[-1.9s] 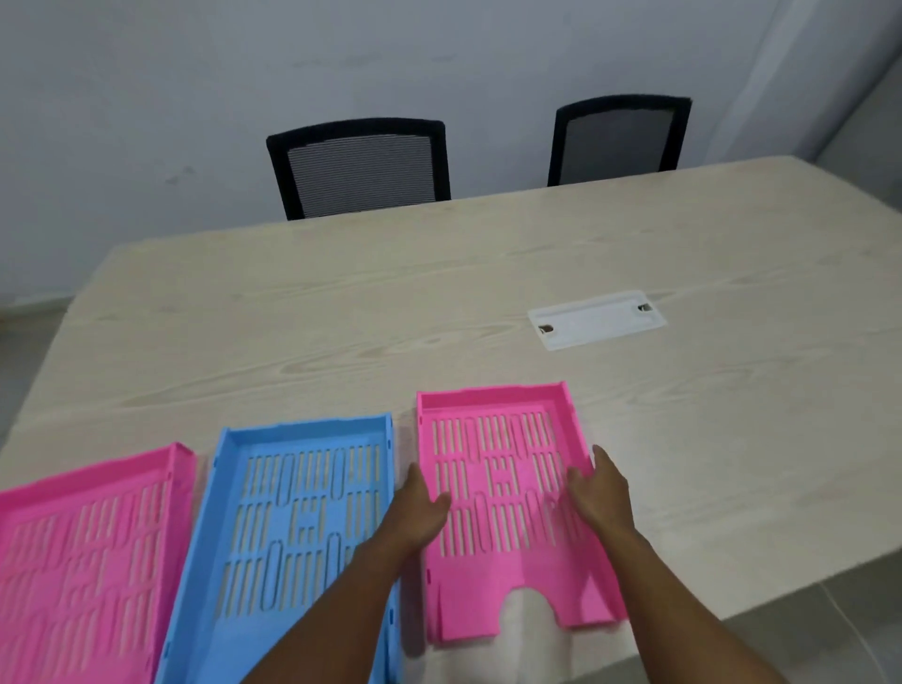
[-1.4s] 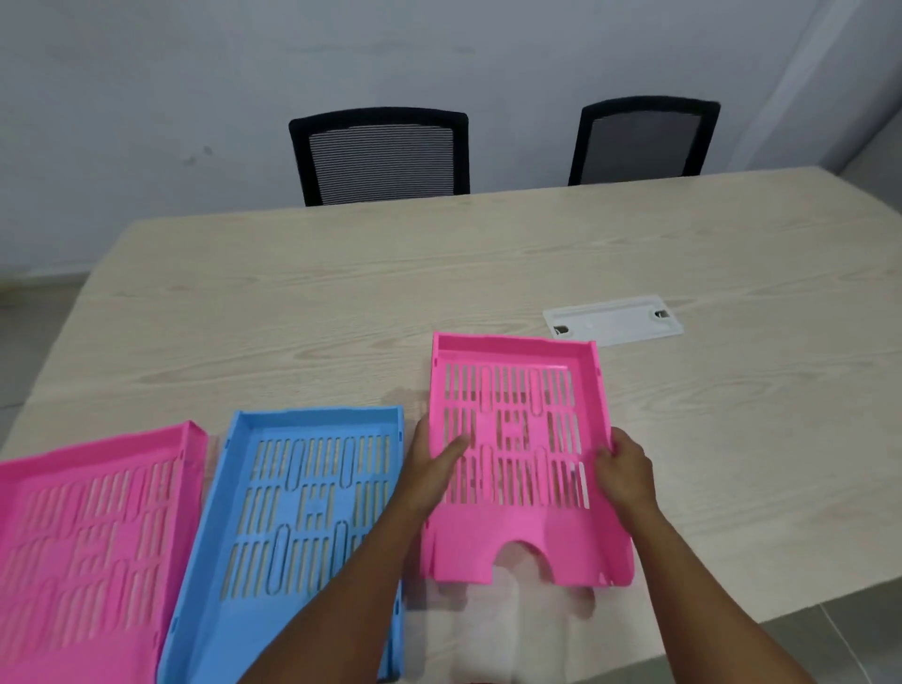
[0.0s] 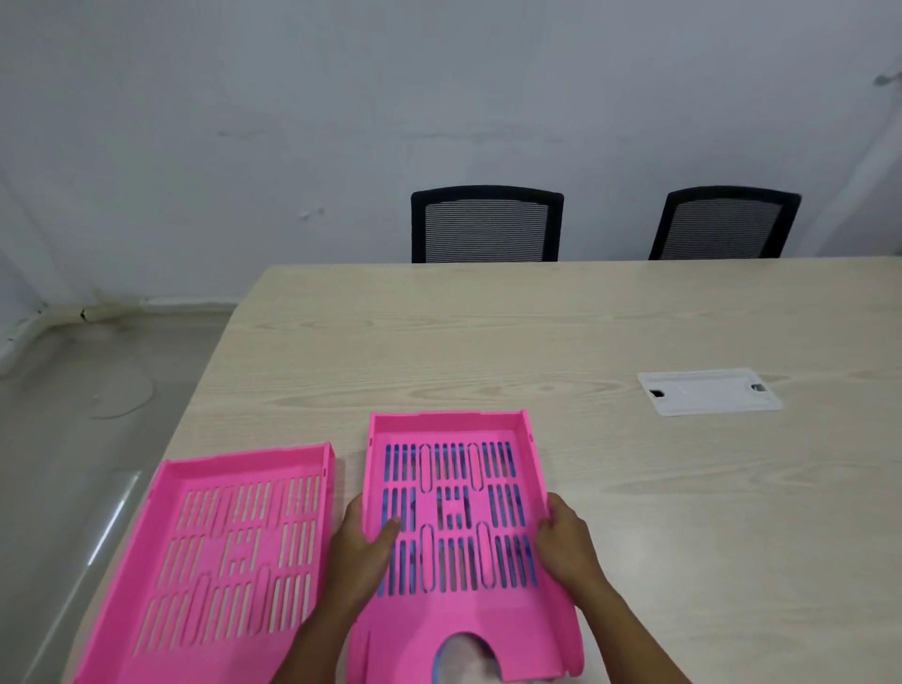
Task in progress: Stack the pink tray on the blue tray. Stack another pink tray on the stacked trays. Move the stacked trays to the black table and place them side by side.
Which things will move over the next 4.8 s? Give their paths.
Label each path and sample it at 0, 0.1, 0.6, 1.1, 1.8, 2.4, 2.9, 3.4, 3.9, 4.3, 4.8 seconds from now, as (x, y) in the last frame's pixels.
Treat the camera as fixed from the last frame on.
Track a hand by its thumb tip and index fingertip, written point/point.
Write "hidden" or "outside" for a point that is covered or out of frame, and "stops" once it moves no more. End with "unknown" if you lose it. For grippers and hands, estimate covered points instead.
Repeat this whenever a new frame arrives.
blue plastic tray: (454, 539) (454, 539) (454, 539) (454, 539) (454, 539) (454, 539) (454, 539) (454, 539) (438, 546) (204, 639) outside
pink plastic tray: (233, 571) (233, 571) (233, 571) (233, 571) (230, 572) (405, 500) (472, 525) (475, 529) (435, 536) (193, 637) outside
left hand: (398, 517)/(359, 492) (399, 520)/(358, 495) (396, 526)/(361, 496) (294, 516)/(278, 488) (113, 617)/(116, 591) (300, 519)/(286, 521) (377, 536)/(374, 540) (398, 524)/(380, 504) (353, 554)/(369, 551) outside outside
right hand: (553, 526)/(532, 514) (553, 527)/(532, 515) (550, 521)/(535, 507) (435, 487)/(442, 456) (307, 557)/(296, 547) (501, 488)/(485, 460) (570, 512)/(550, 491) (573, 520)/(565, 493) (520, 505)/(496, 516) (278, 555)/(264, 581) outside

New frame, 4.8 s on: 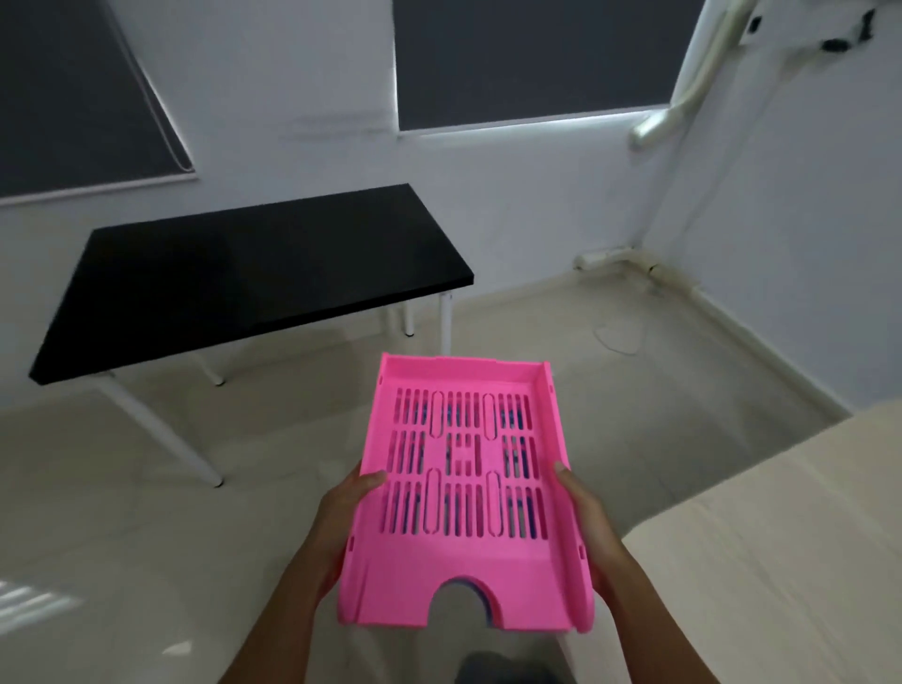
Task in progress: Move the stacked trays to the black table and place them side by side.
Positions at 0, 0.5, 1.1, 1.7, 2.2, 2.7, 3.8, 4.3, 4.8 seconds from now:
pink plastic tray: outside outside outside outside outside outside (270, 228) (151, 232) (155, 270)
blue plastic tray: (465, 489) (350, 343) hidden hidden (279, 249) stops
pink plastic tray: (465, 482) (341, 316) (270, 239) (264, 201) (381, 185) (387, 221) (374, 225) stops
left hand: (386, 482)/(397, 476) (278, 323)/(291, 329) (220, 236)/(231, 245) (221, 191)/(221, 184) (347, 177)/(346, 172) (354, 210)/(353, 209) (229, 216)/(228, 218) (102, 230)/(102, 234) (108, 266)/(110, 276)
right hand: (552, 467)/(524, 481) (397, 284)/(384, 309) (315, 218)/(308, 232) (303, 178)/(293, 172) (417, 164)/(410, 157) (418, 198)/(409, 198) (308, 204)/(306, 204) (190, 203)/(179, 195) (194, 244)/(182, 236)

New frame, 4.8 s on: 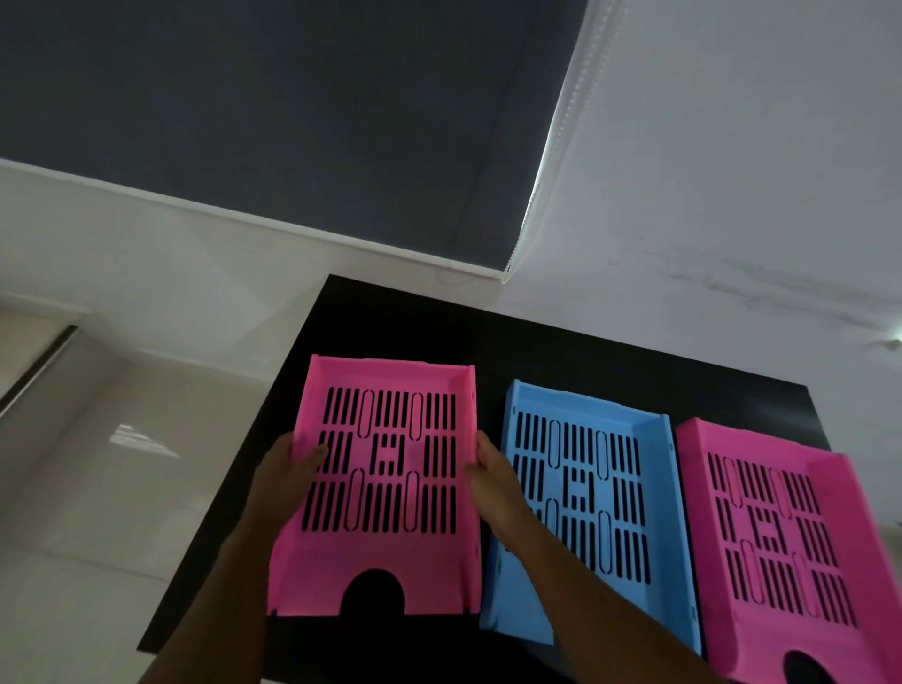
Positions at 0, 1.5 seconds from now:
pink plastic tray: (383, 479) (431, 465)
left hand: (322, 447)/(317, 450) (523, 506)/(501, 451)
right hand: (462, 466)/(449, 433) (681, 550)/(698, 501)

